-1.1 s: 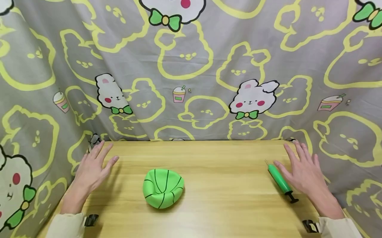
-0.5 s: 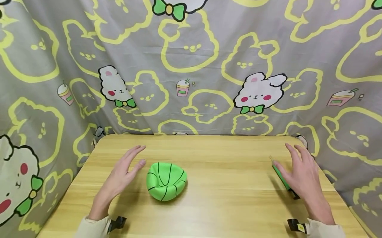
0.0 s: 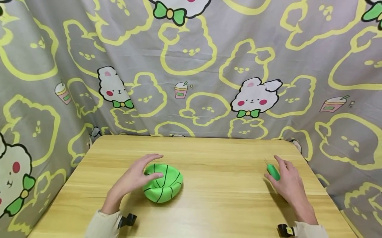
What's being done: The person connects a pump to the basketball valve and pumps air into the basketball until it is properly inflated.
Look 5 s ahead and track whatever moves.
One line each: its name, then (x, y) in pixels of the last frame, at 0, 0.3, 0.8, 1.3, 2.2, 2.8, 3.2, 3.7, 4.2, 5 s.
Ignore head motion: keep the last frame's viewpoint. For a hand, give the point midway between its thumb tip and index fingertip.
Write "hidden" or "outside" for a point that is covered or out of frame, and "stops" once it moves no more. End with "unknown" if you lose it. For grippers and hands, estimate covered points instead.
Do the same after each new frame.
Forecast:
deflated green basketball: (163, 183) (163, 184) (160, 191) (160, 185) (163, 189) (164, 191) (164, 194) (167, 196) (168, 196) (176, 198)
green hand pump with black plunger: (277, 178) (277, 178) (274, 178) (272, 176) (254, 172) (238, 170) (229, 176) (224, 184) (221, 189) (223, 188)
left hand: (162, 167) (167, 172) (168, 177) (166, 168) (175, 176) (177, 178) (178, 186) (179, 182) (185, 183) (190, 189)
right hand: (272, 166) (272, 169) (274, 173) (271, 172) (249, 167) (235, 169) (225, 175) (220, 183) (215, 190) (218, 191)

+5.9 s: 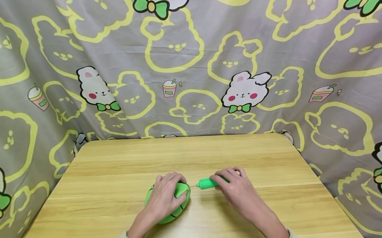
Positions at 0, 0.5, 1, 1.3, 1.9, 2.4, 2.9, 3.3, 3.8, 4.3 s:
deflated green basketball: (168, 202) (168, 202) (168, 201) (167, 200) (168, 201) (168, 201) (168, 200) (167, 197) (157, 177) (160, 175)
green hand pump with black plunger: (218, 181) (217, 179) (214, 180) (213, 180) (211, 180) (208, 182) (209, 182) (209, 179) (200, 171) (200, 173)
left hand: (186, 190) (187, 190) (187, 188) (187, 188) (187, 189) (187, 190) (188, 189) (187, 185) (179, 171) (203, 176)
right hand: (214, 184) (213, 182) (209, 182) (208, 182) (205, 182) (202, 184) (202, 184) (206, 182) (215, 174) (215, 180)

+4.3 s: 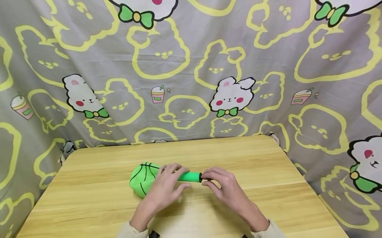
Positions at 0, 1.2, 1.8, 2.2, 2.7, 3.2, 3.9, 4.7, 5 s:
deflated green basketball: (148, 180) (144, 181) (144, 183) (144, 182) (141, 182) (140, 183) (140, 183) (138, 183) (137, 183)
green hand pump with black plunger: (188, 177) (182, 181) (179, 179) (179, 178) (176, 178) (175, 179) (176, 178) (172, 178) (167, 175)
left hand: (191, 179) (196, 184) (192, 182) (189, 180) (187, 180) (187, 181) (188, 180) (183, 179) (177, 176)
right hand: (203, 183) (208, 190) (226, 190) (227, 182) (219, 184) (207, 184) (195, 181) (202, 181) (212, 178)

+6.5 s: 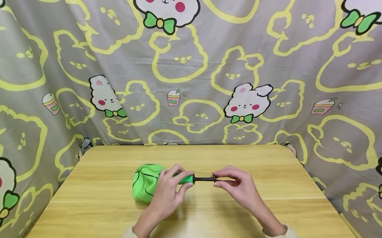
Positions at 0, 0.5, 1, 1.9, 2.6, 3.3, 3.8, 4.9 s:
right hand: (215, 181) (204, 181) (205, 184) (224, 180) (223, 179) (205, 182) (201, 183) (232, 190)

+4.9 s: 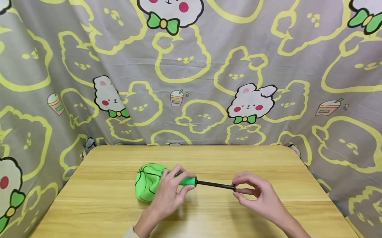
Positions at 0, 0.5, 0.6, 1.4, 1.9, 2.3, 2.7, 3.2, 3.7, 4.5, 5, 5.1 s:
right hand: (235, 191) (233, 186) (230, 185) (208, 185) (207, 188) (214, 186) (225, 183) (233, 181) (220, 182) (207, 187) (220, 187) (223, 186)

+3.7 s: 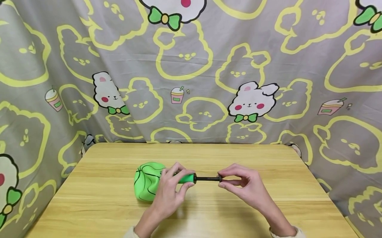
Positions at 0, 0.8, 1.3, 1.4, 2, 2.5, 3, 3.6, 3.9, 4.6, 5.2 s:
left hand: (196, 180) (200, 184) (197, 182) (196, 181) (194, 179) (195, 179) (199, 182) (201, 186) (201, 185) (194, 180) (193, 179)
right hand: (221, 181) (208, 186) (221, 186) (225, 185) (235, 183) (228, 182) (215, 185) (209, 189) (214, 189) (230, 184) (233, 182)

